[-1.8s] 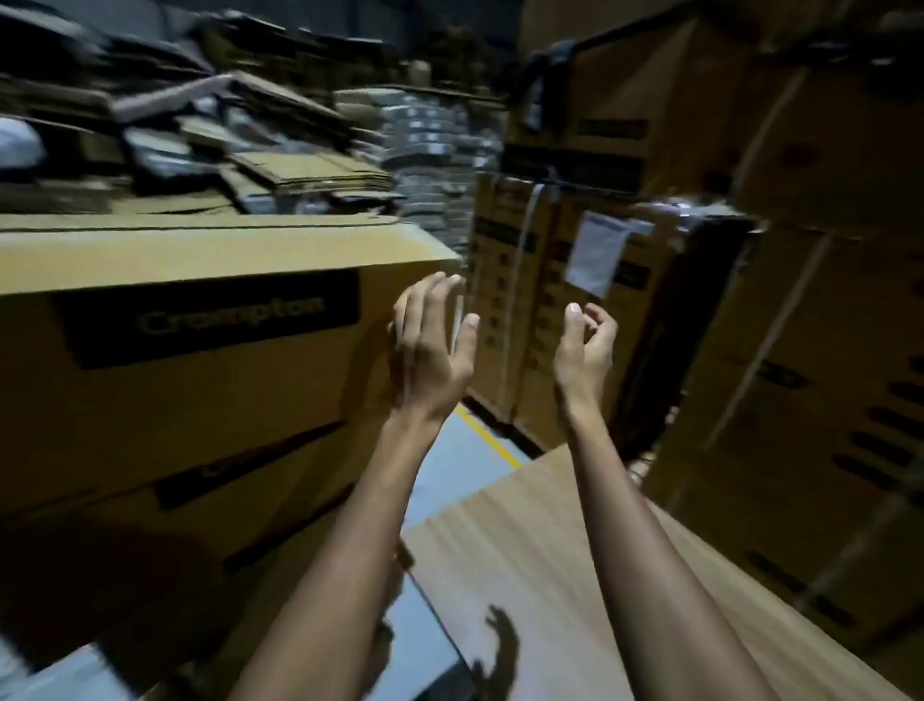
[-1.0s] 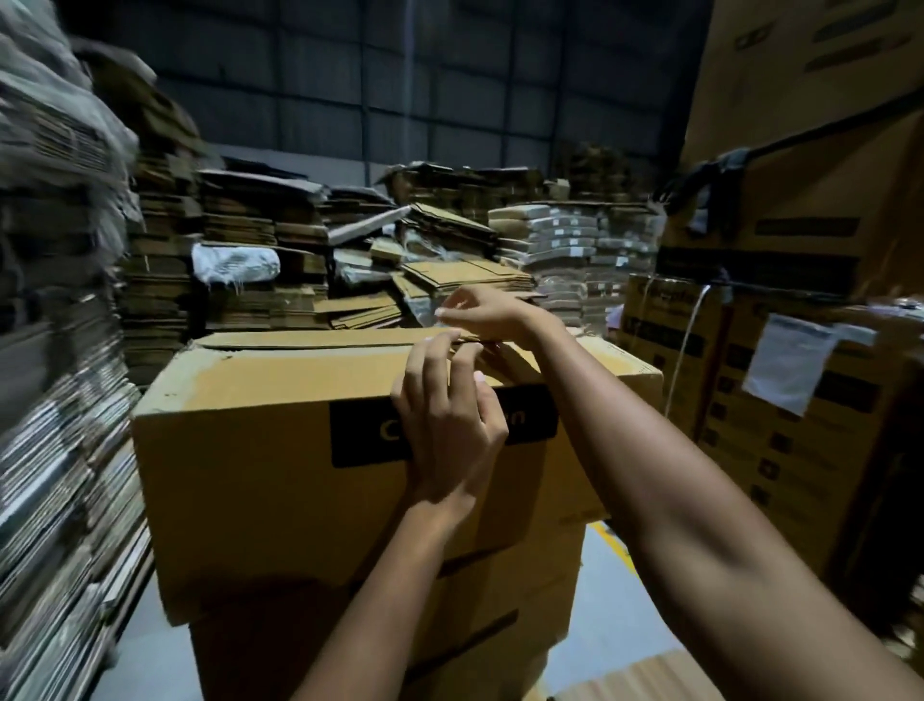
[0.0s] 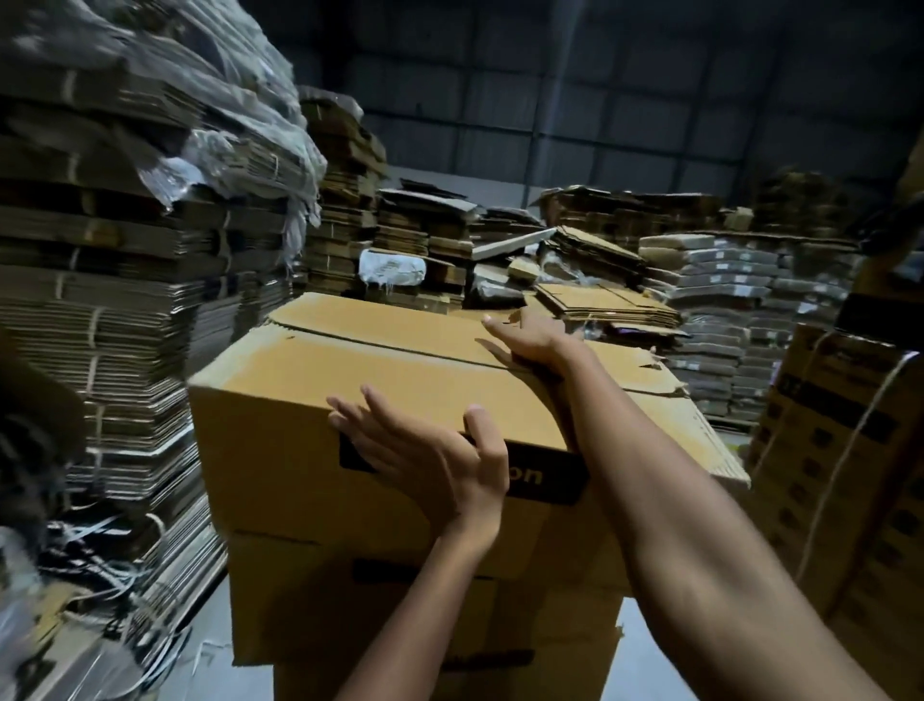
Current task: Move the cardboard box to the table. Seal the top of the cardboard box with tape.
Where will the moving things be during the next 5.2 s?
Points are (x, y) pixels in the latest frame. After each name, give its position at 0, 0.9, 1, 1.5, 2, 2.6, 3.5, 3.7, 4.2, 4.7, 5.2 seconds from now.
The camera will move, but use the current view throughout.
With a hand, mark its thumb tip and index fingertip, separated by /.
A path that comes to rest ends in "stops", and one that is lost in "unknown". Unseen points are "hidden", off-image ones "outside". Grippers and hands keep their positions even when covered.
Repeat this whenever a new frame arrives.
brown Crompton cardboard box: (448, 434) outside outside outside outside outside outside outside outside outside outside
left hand: (473, 401)/(365, 388) (595, 600)/(536, 508) (663, 670)/(609, 547) outside outside unknown
right hand: (485, 315)/(520, 320) outside outside unknown

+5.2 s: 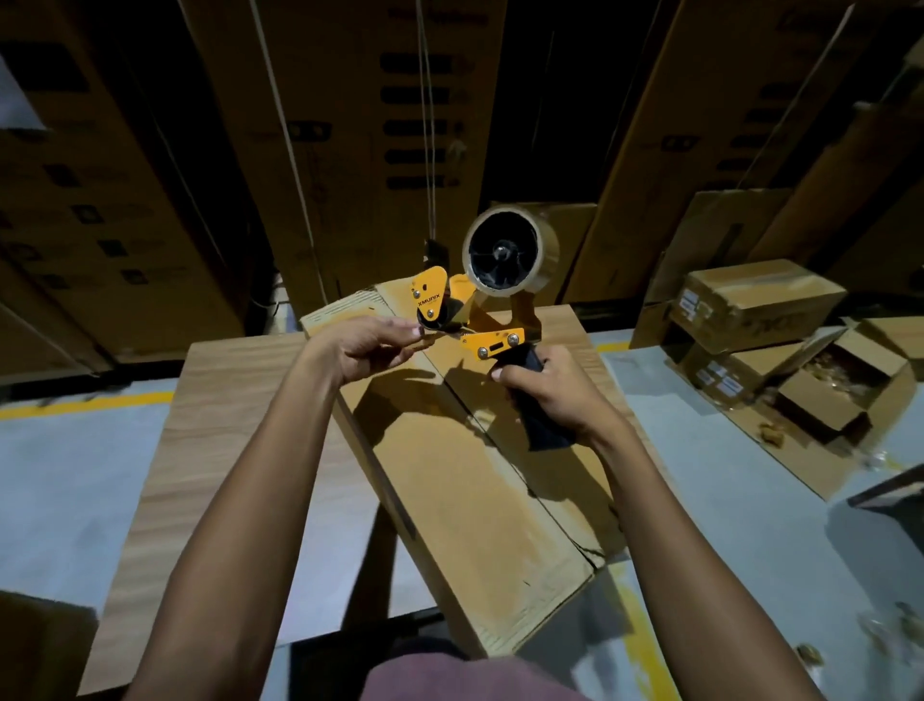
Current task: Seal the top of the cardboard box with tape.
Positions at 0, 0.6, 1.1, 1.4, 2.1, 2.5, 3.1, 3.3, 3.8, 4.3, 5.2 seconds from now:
yellow and black tape dispenser: (491, 311) (401, 257) (383, 260) (376, 261) (377, 270) (377, 265) (397, 284) (394, 284) (405, 300) (418, 310) (424, 330)
left hand: (419, 340)/(420, 336) (366, 252)/(368, 252) (349, 270)/(360, 264) (349, 261)/(353, 259) (351, 289)/(354, 290) (357, 287)/(352, 291) (372, 291)/(366, 296) (372, 288)/(368, 297) (373, 292)/(371, 292) (386, 294)/(377, 275) (391, 319)/(387, 282)
right hand: (497, 375)/(506, 380) (403, 299)/(419, 312) (399, 300)/(410, 305) (393, 296)/(404, 303) (399, 308)/(405, 307) (397, 304)/(403, 308) (416, 327)/(425, 330) (417, 328)/(424, 332) (419, 341)/(427, 346) (429, 355)/(447, 368) (439, 373)/(452, 383)

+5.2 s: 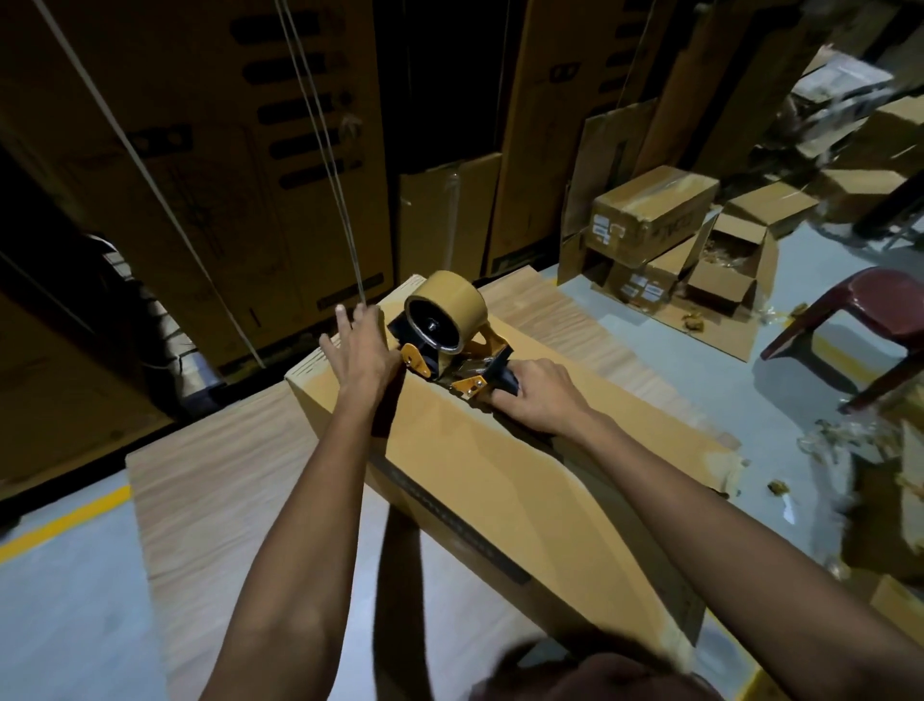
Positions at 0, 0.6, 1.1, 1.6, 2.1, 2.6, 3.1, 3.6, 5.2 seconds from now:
brown Crompton cardboard box: (502, 448) (502, 448) (502, 448) (502, 448) (502, 448) (491, 437) (459, 402) stops
yellow and black tape dispenser: (455, 351) (488, 363) (492, 371) (530, 385) (561, 406) (565, 410) (586, 429) (556, 411) (586, 413)
left hand: (394, 347)/(372, 306) (426, 347)/(384, 310) (441, 362)/(417, 323) (471, 381)/(465, 355) (479, 367)/(478, 330) (483, 402)/(478, 335) (497, 384)/(495, 333) (478, 384)/(480, 317) (548, 408)/(523, 332)
right hand: (491, 393)/(511, 399) (523, 412)/(549, 421) (533, 423)/(553, 430) (565, 442)/(581, 451) (601, 465)/(620, 475) (605, 469)/(621, 475) (633, 502)/(650, 497) (625, 481)/(618, 446) (632, 465)/(659, 475)

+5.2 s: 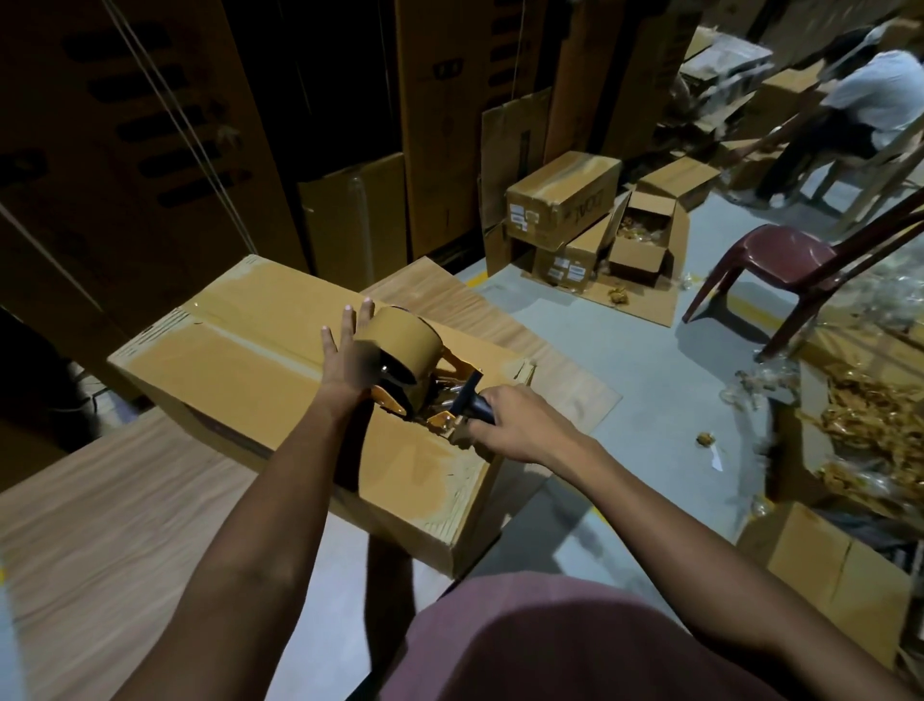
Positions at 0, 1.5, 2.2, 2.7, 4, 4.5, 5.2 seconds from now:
yellow and black tape dispenser: (419, 379) (488, 401) (537, 430) (567, 435) (572, 459) (616, 488) (578, 400)
left hand: (413, 384)/(383, 315) (474, 407)/(453, 336) (511, 390)/(490, 337) (504, 376)/(491, 338) (498, 434)/(516, 369) (525, 448)/(504, 376) (514, 437)/(525, 356)
right hand: (470, 422)/(489, 427) (543, 453)/(572, 460) (580, 485)/(611, 494) (623, 502)/(652, 510) (608, 511)/(645, 522) (632, 550)/(639, 570) (558, 427)/(563, 433)

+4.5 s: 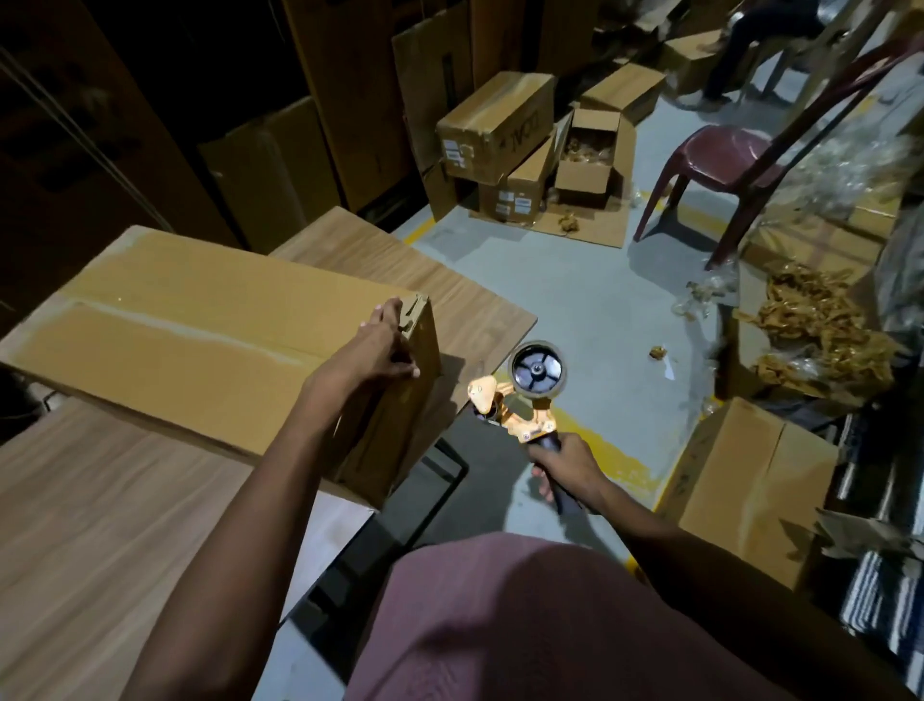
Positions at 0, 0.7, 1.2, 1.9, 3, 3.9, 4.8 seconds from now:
brown Crompton cardboard box: (234, 354) (240, 351) (239, 350) (253, 352) (229, 351) (172, 443) (148, 453)
yellow and black tape dispenser: (525, 405) (489, 328) (480, 322) stops
left hand: (414, 377)/(392, 311) (405, 369)/(388, 285) (354, 335)/(316, 312) (345, 371)/(326, 360) (207, 336)/(203, 314) (209, 418)/(177, 383) (128, 459)/(131, 433)
right hand: (533, 456)/(541, 473) (463, 355)/(471, 360) (456, 339)/(500, 334) (393, 371)/(381, 349) (302, 377)/(320, 340) (216, 405)/(232, 373) (296, 347)/(318, 331)

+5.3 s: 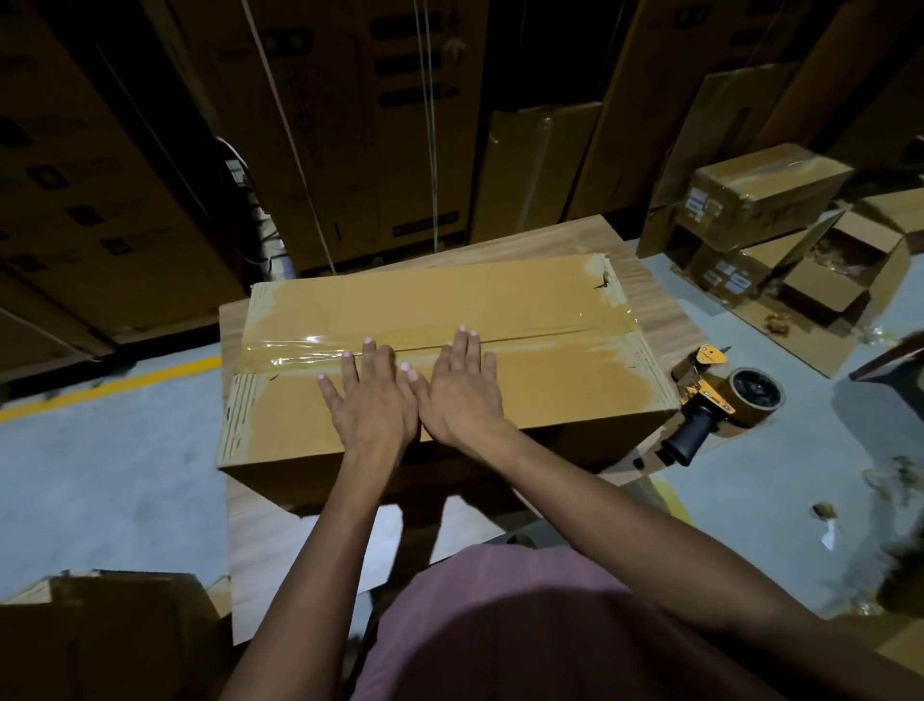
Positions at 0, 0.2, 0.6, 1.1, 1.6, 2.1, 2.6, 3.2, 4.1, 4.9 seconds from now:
brown Crompton cardboard box: (445, 369) (447, 367) (447, 367) (447, 367) (447, 367) (447, 367) (447, 367) (436, 372) (492, 411) (468, 398)
yellow and black tape dispenser: (718, 402) (718, 402) (718, 402) (718, 402) (718, 402) (718, 402) (718, 402) (718, 402) (722, 393) (746, 383)
left hand: (399, 365)/(382, 344) (341, 369)/(321, 349) (412, 355)/(388, 331) (352, 352)/(331, 336) (312, 347)/(293, 329) (296, 349)/(257, 330) (408, 355)/(374, 324) (599, 353)/(575, 318) (684, 355)/(646, 357) (710, 322)/(667, 335)
right hand: (414, 366)/(458, 343) (470, 361)/(485, 333) (460, 349)/(482, 323) (540, 323)/(553, 313) (575, 326)/(602, 306) (393, 368)/(432, 329) (439, 381)/(444, 349) (618, 353)/(639, 322) (705, 388)/(710, 410) (704, 377)/(705, 380)

